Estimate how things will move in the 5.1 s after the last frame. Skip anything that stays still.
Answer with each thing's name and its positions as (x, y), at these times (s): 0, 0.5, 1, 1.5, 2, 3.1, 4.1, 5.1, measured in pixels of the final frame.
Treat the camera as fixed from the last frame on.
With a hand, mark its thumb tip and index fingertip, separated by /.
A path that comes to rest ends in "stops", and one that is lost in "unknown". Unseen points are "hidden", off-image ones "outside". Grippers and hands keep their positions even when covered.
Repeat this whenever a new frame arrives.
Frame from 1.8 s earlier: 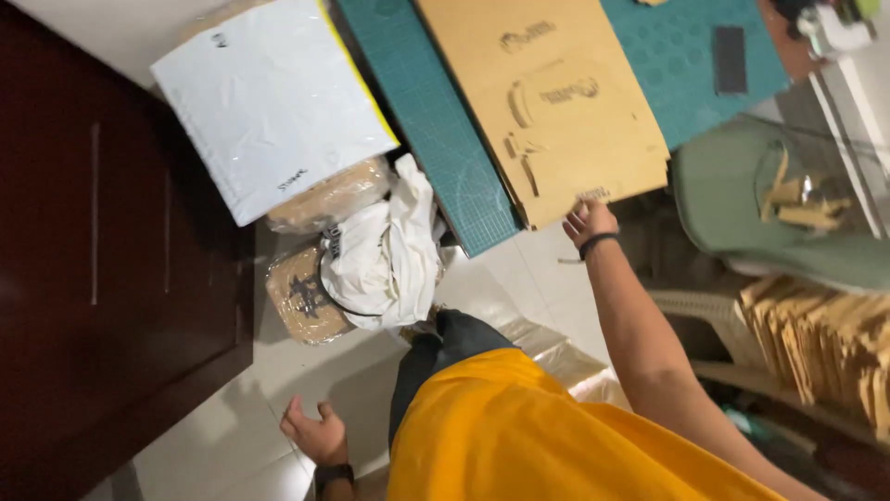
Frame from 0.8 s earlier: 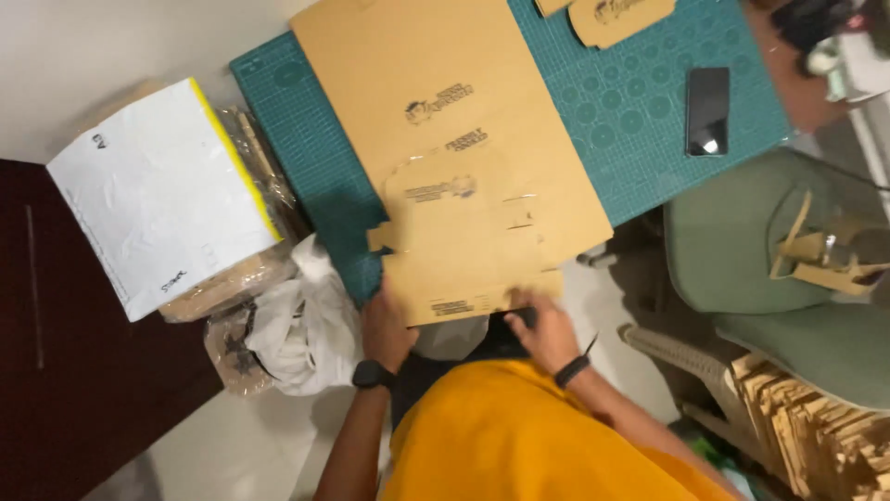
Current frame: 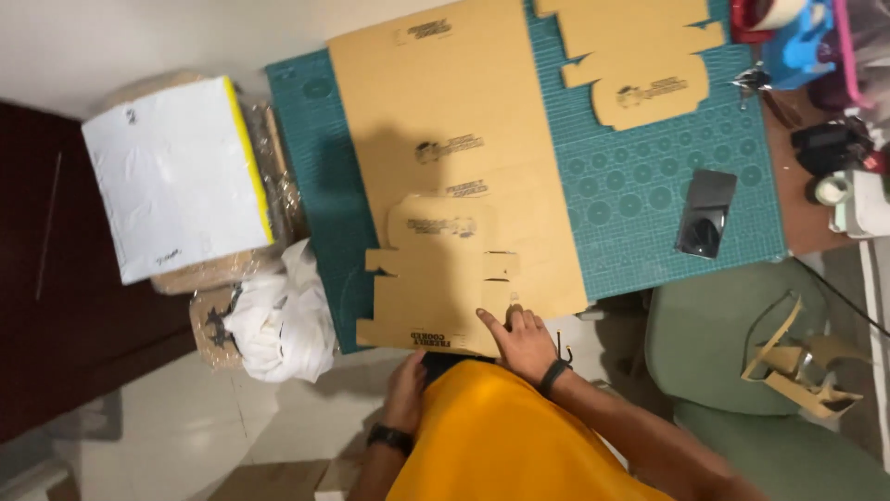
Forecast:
die-cut cardboard box blank: (439, 278) (396, 299) (509, 268) (690, 47) (651, 31) (636, 28) stops
large printed cardboard sheet: (453, 164) (453, 164) (453, 164) (453, 164) (453, 164) (457, 161) (447, 167) (448, 146)
left hand: (422, 349)/(422, 345) (389, 327)/(393, 335) (475, 266)/(467, 245) (584, 212)/(581, 216) (672, 310)/(692, 317) (418, 318)/(406, 312) (405, 307)/(398, 301) (380, 206)/(343, 175)
right hand: (498, 356)/(481, 309) (467, 349)/(468, 298) (591, 251)/(572, 245) (749, 109)/(715, 80) (668, 79)/(650, 78) (557, 274)/(580, 261) (583, 261)/(586, 258) (556, 125)/(562, 119)

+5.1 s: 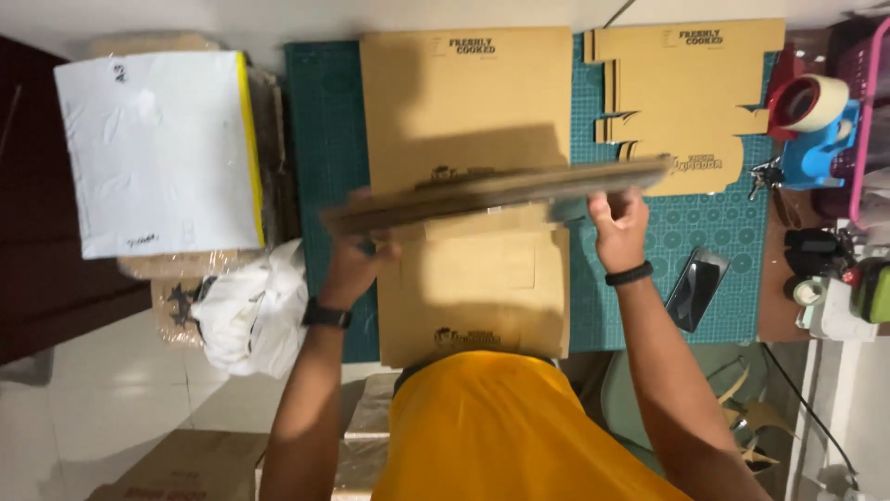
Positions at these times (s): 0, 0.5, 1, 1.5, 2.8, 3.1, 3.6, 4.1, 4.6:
large printed cardboard sheet: (480, 192) (477, 140) (464, 187) (465, 210) (464, 213) (462, 202) (456, 192) (461, 196) (462, 209)
left hand: (401, 246)/(366, 202) (411, 118)/(370, 126) (315, 275)/(354, 248) (410, 333)/(399, 307) (409, 270)/(392, 277) (411, 269)/(395, 282) (420, 258)/(402, 260) (407, 267)/(387, 263) (416, 270)/(395, 272)
right hand: (592, 197)/(599, 191) (552, 93)/(567, 103) (657, 247)/(613, 243) (554, 307)/(563, 287) (423, 274)/(430, 292) (419, 271)/(424, 277) (410, 244)/(425, 276) (407, 244)/(422, 265) (407, 249)/(418, 272)

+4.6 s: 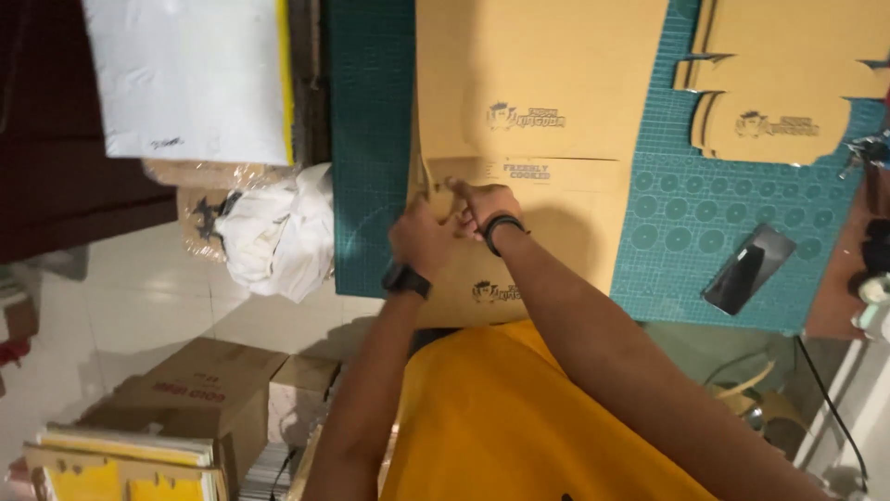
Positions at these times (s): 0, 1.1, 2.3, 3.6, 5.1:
left hand: (458, 210)/(435, 210) (473, 310)/(435, 311) (477, 314)/(460, 316) (444, 278)/(456, 273) (454, 265)/(441, 268)
right hand: (452, 185)/(459, 213) (502, 275)/(516, 289) (495, 303)/(521, 306) (469, 286)/(478, 289) (474, 277)/(480, 275)

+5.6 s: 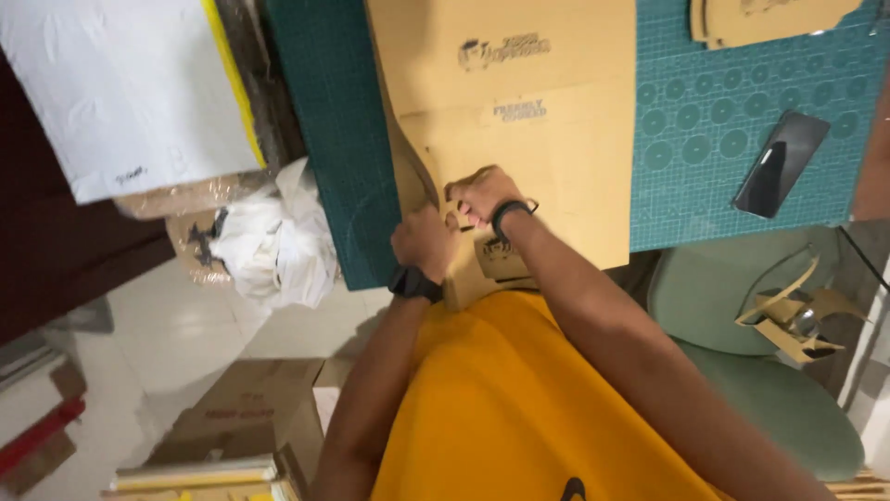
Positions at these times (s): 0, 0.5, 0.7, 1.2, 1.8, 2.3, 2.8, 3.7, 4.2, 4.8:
large printed cardboard sheet: (509, 84) (513, 89) (510, 91) (511, 88) (508, 87) (499, 114) (513, 80) (516, 90) stops
left hand: (452, 220)/(435, 229) (435, 203)/(421, 220) (439, 205)/(422, 221) (441, 220)/(428, 227) (433, 223)/(427, 234) (472, 220)/(448, 210) (443, 215)/(421, 208) (449, 225)/(401, 192) (568, 258)/(581, 169) (565, 249)/(575, 162)
right hand: (447, 197)/(459, 215) (439, 228)/(458, 234) (437, 229)/(458, 225) (443, 230)/(458, 225) (458, 216)/(467, 221) (437, 233)/(449, 220) (508, 218)/(513, 214) (613, 225)/(609, 214) (631, 241)/(618, 241) (626, 223)/(585, 214)

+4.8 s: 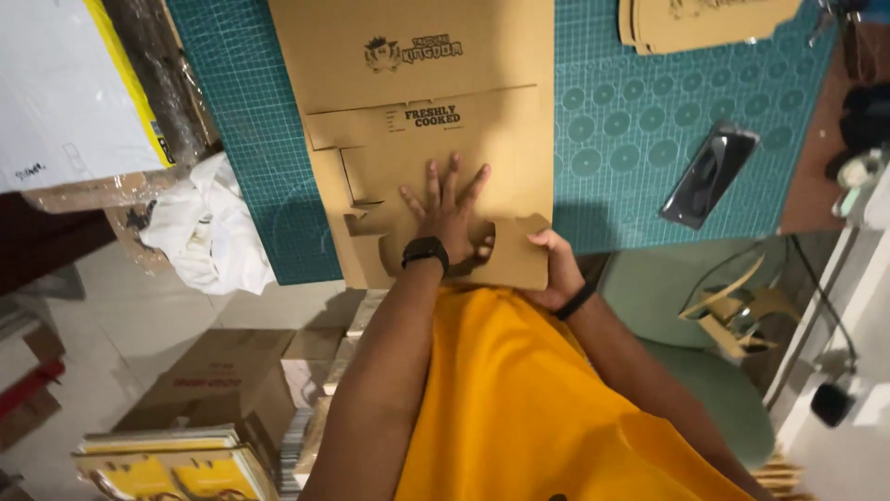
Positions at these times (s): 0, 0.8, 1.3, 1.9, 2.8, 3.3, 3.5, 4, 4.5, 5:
left hand: (476, 252)/(484, 166) (470, 246)/(480, 166) (482, 248)/(480, 167) (499, 149)/(426, 84) (500, 142)/(404, 86) (497, 120)/(399, 86) (495, 121)/(397, 88) (508, 99)/(395, 85) (507, 97)/(387, 91) (510, 103)/(387, 97)
right hand: (524, 235)/(493, 220) (531, 251)/(486, 230) (537, 255)/(491, 231) (519, 169)/(528, 177) (521, 166)/(535, 177) (509, 153)/(527, 170) (509, 156)/(536, 178) (519, 76)/(549, 69) (528, 64)/(531, 74) (521, 68)/(521, 64)

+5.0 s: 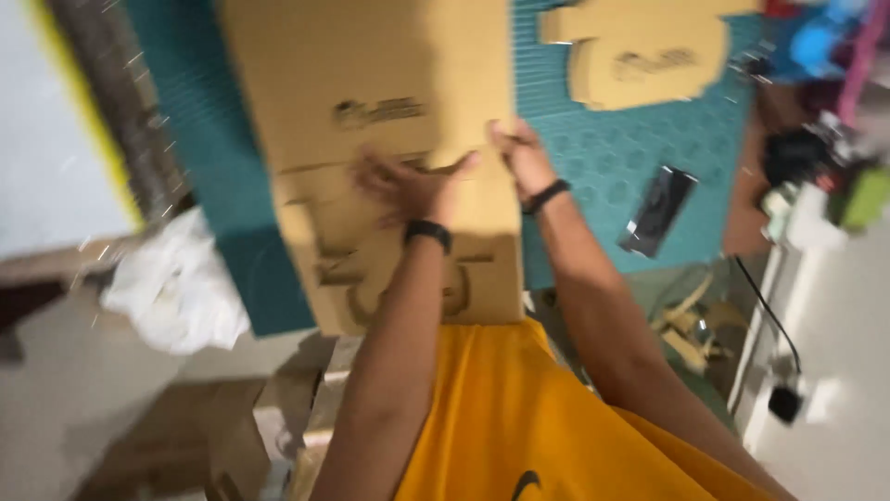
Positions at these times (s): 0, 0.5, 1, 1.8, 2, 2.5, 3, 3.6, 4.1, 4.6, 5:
left hand: (477, 156)/(362, 152) (464, 152)/(358, 146) (474, 145)/(359, 144) (474, 190)/(381, 146) (475, 187)/(380, 145) (474, 193)/(383, 149) (477, 189)/(383, 150) (476, 201)/(386, 149) (476, 193)/(384, 146) (471, 175)/(378, 150) (471, 170)/(377, 150)
right hand: (485, 123)/(484, 117) (475, 133)/(480, 120) (478, 158)/(493, 129) (481, 201)/(494, 186) (479, 201)/(493, 189) (621, 248)/(657, 238) (632, 263)/(663, 253) (500, 232)/(519, 193) (489, 201)/(519, 188) (481, 189)/(491, 186) (481, 160)/(497, 174)

